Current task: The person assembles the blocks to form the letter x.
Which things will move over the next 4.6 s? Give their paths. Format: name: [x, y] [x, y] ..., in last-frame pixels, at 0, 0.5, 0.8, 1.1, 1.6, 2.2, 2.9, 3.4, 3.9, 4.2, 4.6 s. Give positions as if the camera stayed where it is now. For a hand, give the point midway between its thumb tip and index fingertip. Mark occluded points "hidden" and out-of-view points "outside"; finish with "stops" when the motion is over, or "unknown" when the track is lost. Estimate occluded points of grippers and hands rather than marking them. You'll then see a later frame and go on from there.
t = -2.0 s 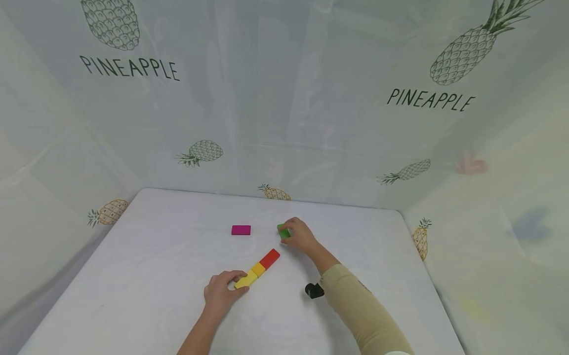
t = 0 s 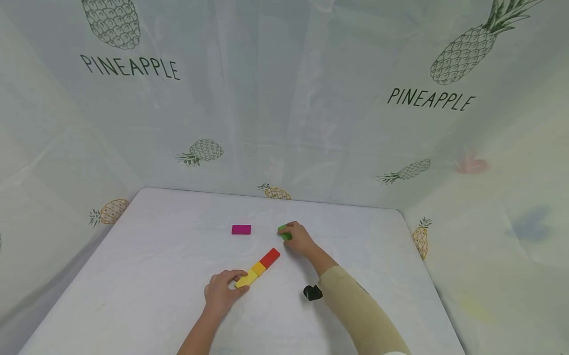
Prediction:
green rectangular block: [284, 234] [285, 237] [286, 241] [285, 244] [285, 250] [283, 263] [278, 276] [275, 281] stops
right hand: [282, 241] [282, 245] [281, 247] [280, 251] [279, 258] [277, 272] [273, 284] [271, 288] stops

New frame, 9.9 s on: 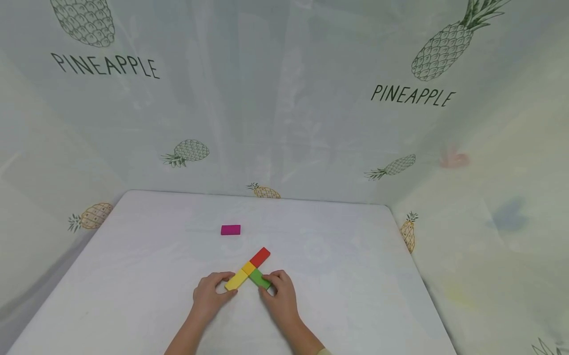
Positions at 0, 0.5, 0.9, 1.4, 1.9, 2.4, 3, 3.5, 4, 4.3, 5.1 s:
left hand: [234, 287] [234, 287] [229, 278] [229, 255] [235, 242] [240, 235] [237, 234] [237, 236] [238, 234] [240, 234] [242, 242]

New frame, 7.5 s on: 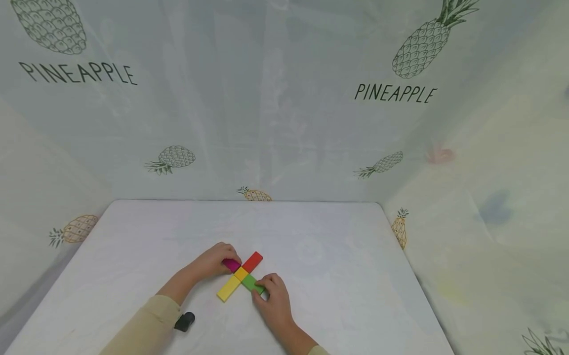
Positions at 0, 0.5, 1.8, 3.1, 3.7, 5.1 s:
left hand: [235, 272] [232, 267] [224, 261] stops

